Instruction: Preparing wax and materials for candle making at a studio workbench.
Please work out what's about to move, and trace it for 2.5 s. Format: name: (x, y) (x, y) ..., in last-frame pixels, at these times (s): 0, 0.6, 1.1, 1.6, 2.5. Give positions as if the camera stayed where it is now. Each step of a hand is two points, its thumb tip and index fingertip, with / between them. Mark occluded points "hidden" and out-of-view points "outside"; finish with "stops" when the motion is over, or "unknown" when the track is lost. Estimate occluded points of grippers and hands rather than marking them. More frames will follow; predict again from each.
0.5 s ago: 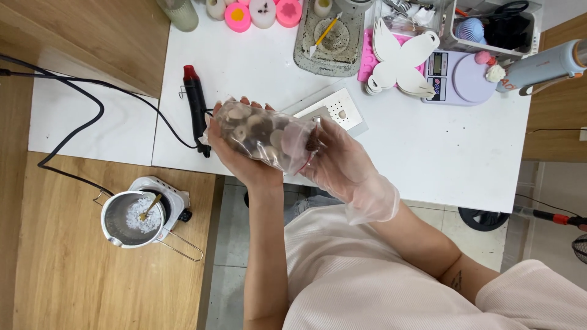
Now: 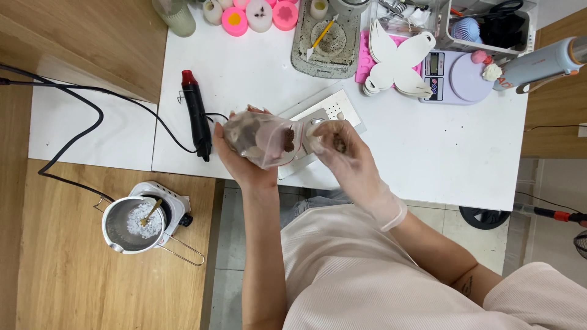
clear plastic bag of small round discs: (261, 139) (276, 145) (288, 144) (291, 150) (293, 148)
left hand: (215, 129)/(233, 114) (234, 131)/(247, 121) (261, 129)/(284, 116) (266, 132)/(291, 119) (270, 134)/(291, 120)
right hand: (321, 145)/(317, 137) (304, 164)/(305, 134) (304, 147)/(302, 128) (317, 149)/(308, 141) (321, 163)/(315, 150)

